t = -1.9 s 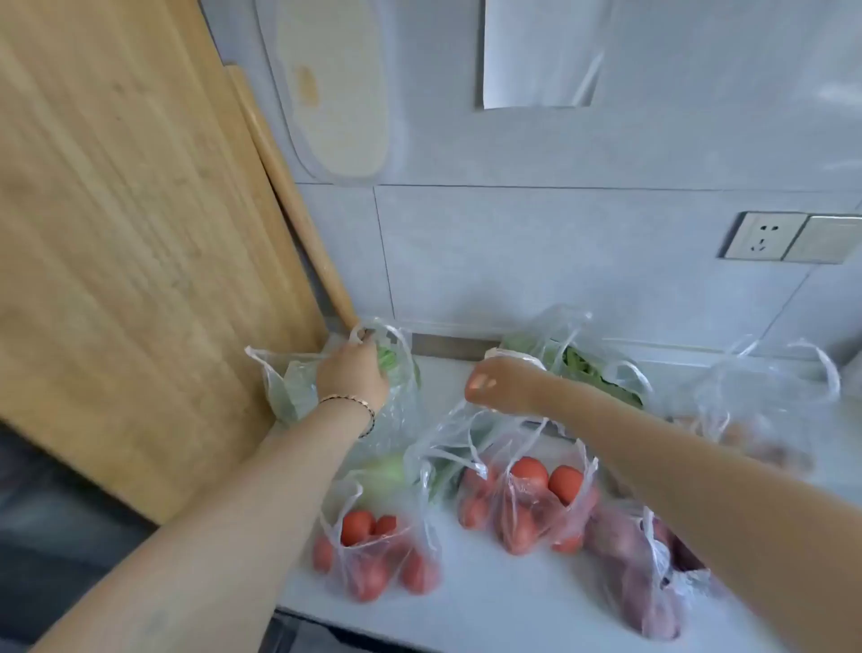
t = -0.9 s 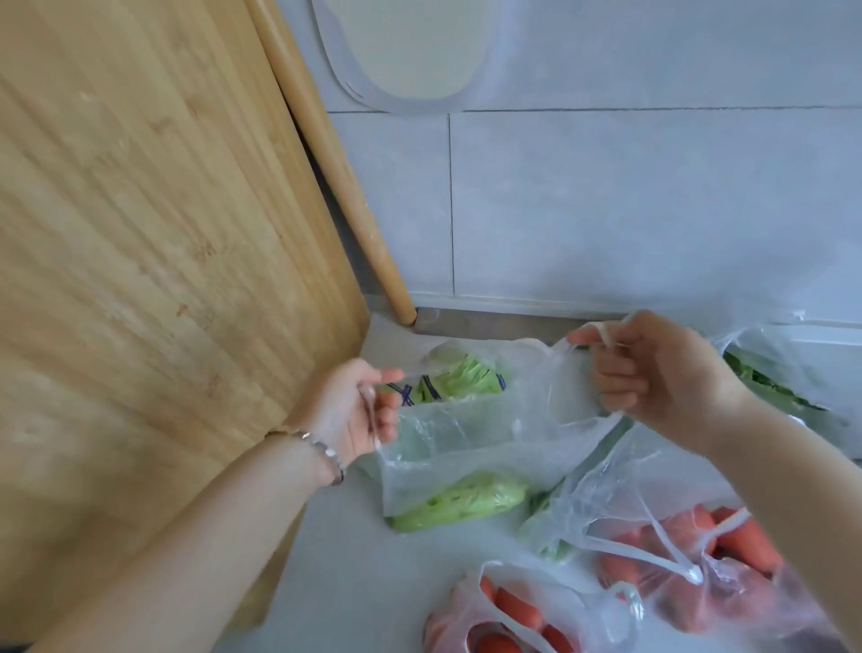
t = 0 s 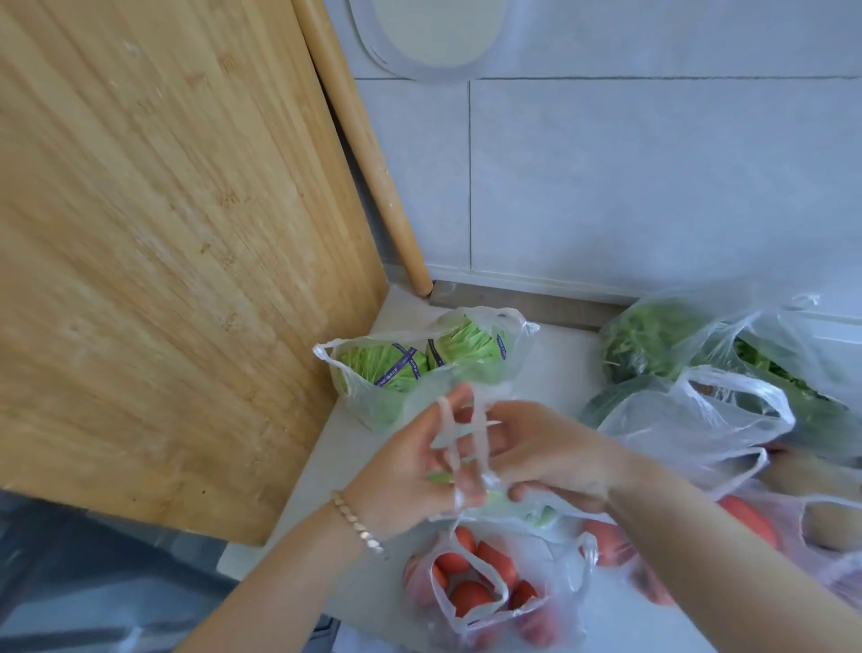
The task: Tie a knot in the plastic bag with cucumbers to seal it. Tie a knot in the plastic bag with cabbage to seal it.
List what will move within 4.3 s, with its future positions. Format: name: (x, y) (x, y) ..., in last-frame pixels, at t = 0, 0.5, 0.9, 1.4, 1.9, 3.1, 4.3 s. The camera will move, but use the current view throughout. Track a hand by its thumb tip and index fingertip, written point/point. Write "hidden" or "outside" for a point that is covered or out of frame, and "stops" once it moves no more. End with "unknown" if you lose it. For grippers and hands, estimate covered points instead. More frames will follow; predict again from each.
plastic bag of pale green cucumbers: (492, 502) (469, 493) (464, 493) (461, 483) (466, 465) (465, 472) (459, 484)
left hand: (482, 490)/(473, 381) (475, 464)/(442, 481) (456, 456)/(436, 479) (394, 515)/(373, 524) (439, 513)/(469, 470) (418, 381)/(400, 411) (332, 339)/(341, 350)
right hand: (468, 494)/(440, 441) (483, 456)/(521, 444) (501, 408)/(521, 417) (508, 439)/(527, 439) (475, 491)/(472, 462) (508, 410)/(530, 415) (486, 319)/(489, 349)

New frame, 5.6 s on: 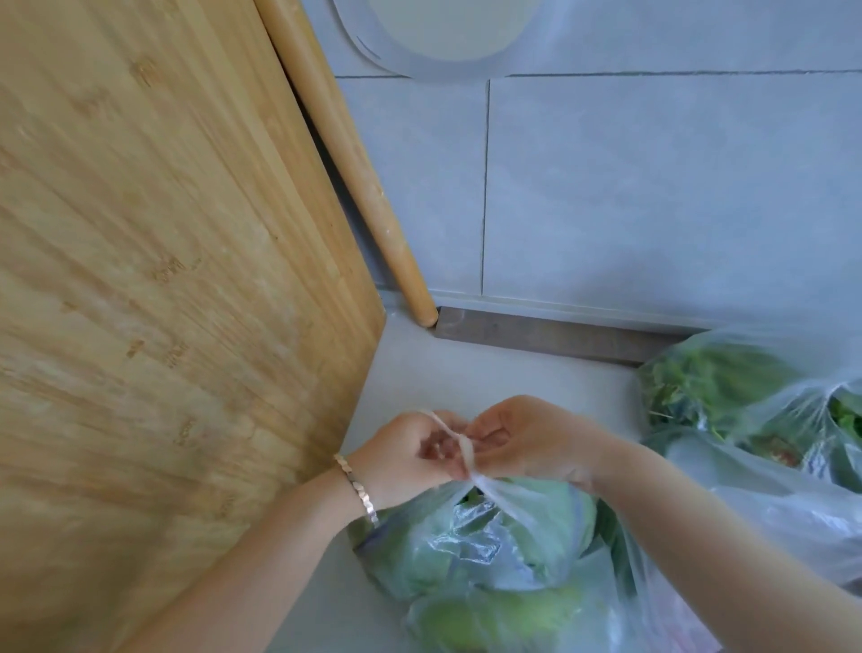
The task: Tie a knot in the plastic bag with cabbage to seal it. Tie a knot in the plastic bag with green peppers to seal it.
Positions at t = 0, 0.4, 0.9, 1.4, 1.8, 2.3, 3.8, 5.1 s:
plastic bag of cabbages: (474, 525) (462, 517) (465, 522) (484, 539) (470, 517) (473, 546) (480, 523) (420, 469)
plastic bag of green peppers: (700, 498) (700, 498) (700, 498) (700, 498) (700, 498) (700, 498) (700, 498) (700, 542)
left hand: (487, 470)/(485, 459) (451, 519)/(425, 551) (456, 565)/(411, 585) (499, 488)/(455, 522) (426, 577)/(404, 585) (471, 514)/(482, 463) (498, 504)/(468, 523) (682, 388)/(708, 432)
right hand: (446, 471)/(452, 471) (507, 434)/(511, 468) (496, 437)/(494, 446) (484, 451)/(511, 448) (483, 446)/(506, 454) (478, 516)/(450, 497) (550, 524)/(586, 511) (803, 644)/outside

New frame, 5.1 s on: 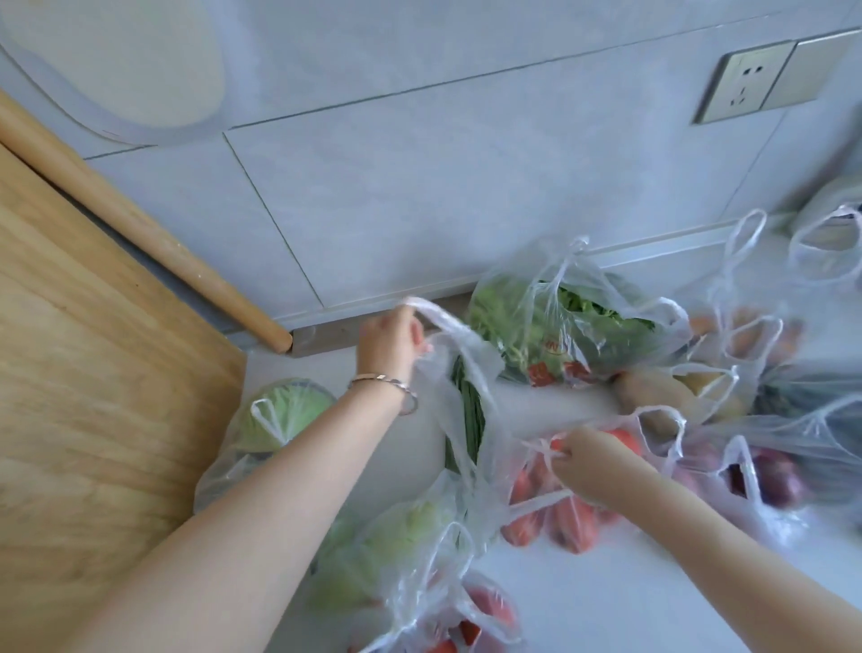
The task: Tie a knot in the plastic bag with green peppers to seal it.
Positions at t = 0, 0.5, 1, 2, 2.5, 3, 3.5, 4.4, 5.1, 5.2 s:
plastic bag of green peppers: (471, 417) (430, 410) (435, 422) (437, 424) (440, 418) (432, 425) (426, 417) (433, 426) (417, 427) (429, 434)
left hand: (416, 314)/(422, 334) (273, 356)/(290, 362) (324, 395)/(330, 326) (358, 379)/(363, 379) (410, 392)/(404, 380) (404, 465)/(375, 478) (392, 390)/(403, 345) (388, 453)/(369, 471) (453, 543)/(442, 434) (434, 602)/(436, 474)
right hand: (554, 457)/(552, 469) (516, 298)/(493, 295) (550, 353)/(522, 343) (506, 380)/(511, 382) (480, 366)/(515, 356) (465, 380)/(484, 382) (440, 376)/(419, 365) (467, 383)/(487, 384) (453, 426)/(458, 392) (457, 430)/(455, 393)

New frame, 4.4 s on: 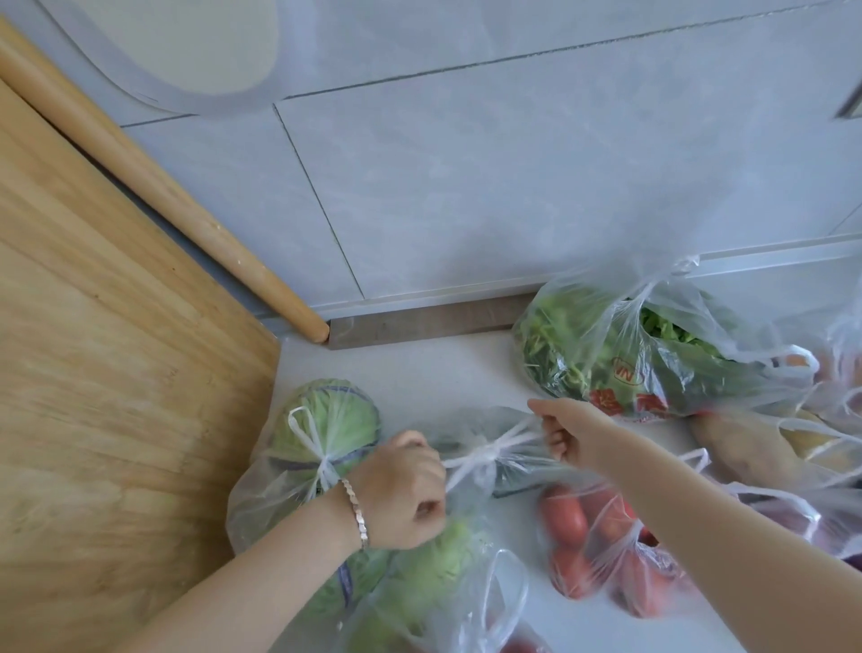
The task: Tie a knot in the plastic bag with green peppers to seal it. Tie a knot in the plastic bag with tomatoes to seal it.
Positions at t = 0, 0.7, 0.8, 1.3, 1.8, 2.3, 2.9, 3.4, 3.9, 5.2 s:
plastic bag of pale green cucumbers: (431, 582) (431, 582) (431, 582) (418, 584) (397, 577) stops
plastic bag of green peppers: (488, 460) (465, 452) (480, 463) stops
smaller plastic bag of tomatoes: (519, 642) (519, 642) (519, 642) outside outside outside outside outside outside (495, 633)
left hand: (437, 490)/(416, 511) (512, 616)/(500, 475) outside/(490, 519) (361, 578)/(405, 501) outside (423, 582)/outside (454, 577)/(463, 579) (508, 630)/(498, 544) (524, 612)/(531, 570) (449, 607)/outside
right hand: (524, 409)/(551, 415) (507, 458)/(513, 416) (515, 469)/(513, 422) outside/(484, 637) (546, 520)/(529, 541) (564, 493)/(584, 554) (535, 593)/(535, 600) (539, 575)/(528, 617) (497, 603)/(487, 613) (536, 527)/(558, 549)

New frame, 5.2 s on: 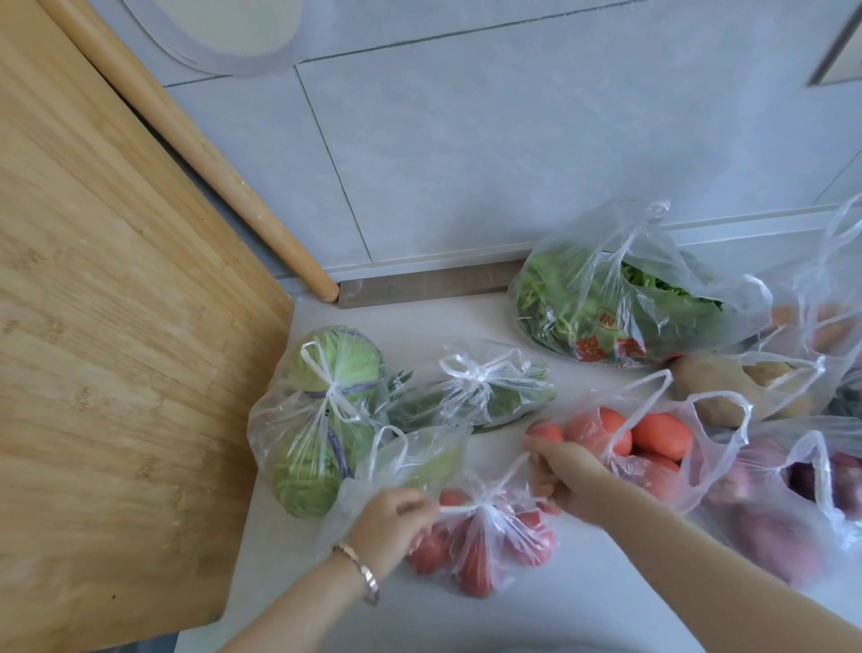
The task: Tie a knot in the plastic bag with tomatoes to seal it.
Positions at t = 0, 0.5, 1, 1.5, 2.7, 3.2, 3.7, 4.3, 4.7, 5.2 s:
smaller plastic bag of tomatoes: (481, 536) (483, 544) (488, 547) (488, 535) (512, 550) stops
larger plastic bag of tomatoes: (620, 451) (620, 451) (620, 451) (620, 451) (641, 463) (677, 443) (661, 473) (649, 452) (634, 452) (633, 443)
left hand: (439, 498)/(428, 540) (488, 504)/(505, 455) (470, 520)/(439, 543) (446, 553)/(424, 565) (656, 425)/(634, 391) (596, 393)/(622, 363) (679, 433)/(678, 383) (633, 456)/(612, 475) (630, 440)/(606, 458) (569, 402)/(584, 418)
right hand: (519, 445)/(537, 457) (474, 488)/(458, 483) (516, 495)/(535, 507) (506, 456)/(523, 458) (701, 416)/(723, 382) (737, 384)/(720, 380) (660, 438)/(642, 435) (673, 408)/(684, 410) (622, 378)/(656, 377) (648, 375)/(679, 381)

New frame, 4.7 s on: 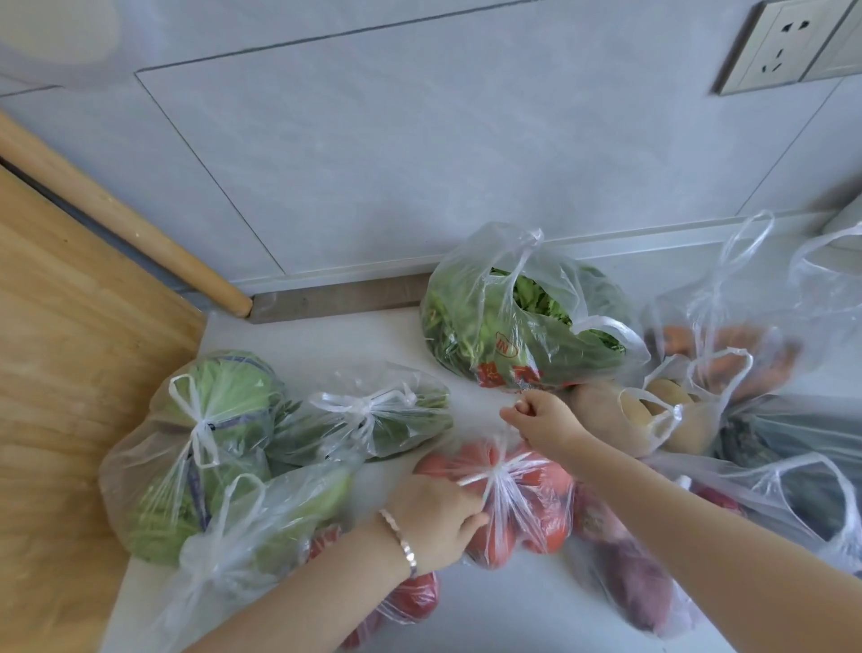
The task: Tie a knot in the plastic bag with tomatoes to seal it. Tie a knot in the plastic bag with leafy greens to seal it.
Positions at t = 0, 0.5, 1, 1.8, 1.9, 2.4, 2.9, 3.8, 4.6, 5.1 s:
plastic bag of leafy greens: (525, 316) (525, 316) (525, 316) (525, 316) (525, 316) (525, 316) (523, 324) (474, 372) (476, 379) (472, 366)
left hand: (487, 490)/(467, 505) (439, 443)/(440, 466) (496, 443)/(511, 425) (435, 531)/(415, 545) (464, 479)/(461, 466) (505, 451)/(500, 444) (569, 263)/(528, 241) (451, 336)/(490, 286) (409, 307)/(416, 337) (449, 371)/(464, 330)
right hand: (507, 412)/(533, 414) (532, 409)/(555, 419) (472, 468)/(455, 462) (514, 427)/(543, 439) (521, 426)/(547, 440) (530, 413)/(530, 406) (565, 326)/(598, 339) (494, 364)/(476, 336) (527, 314)/(531, 353) (495, 352)/(488, 322)

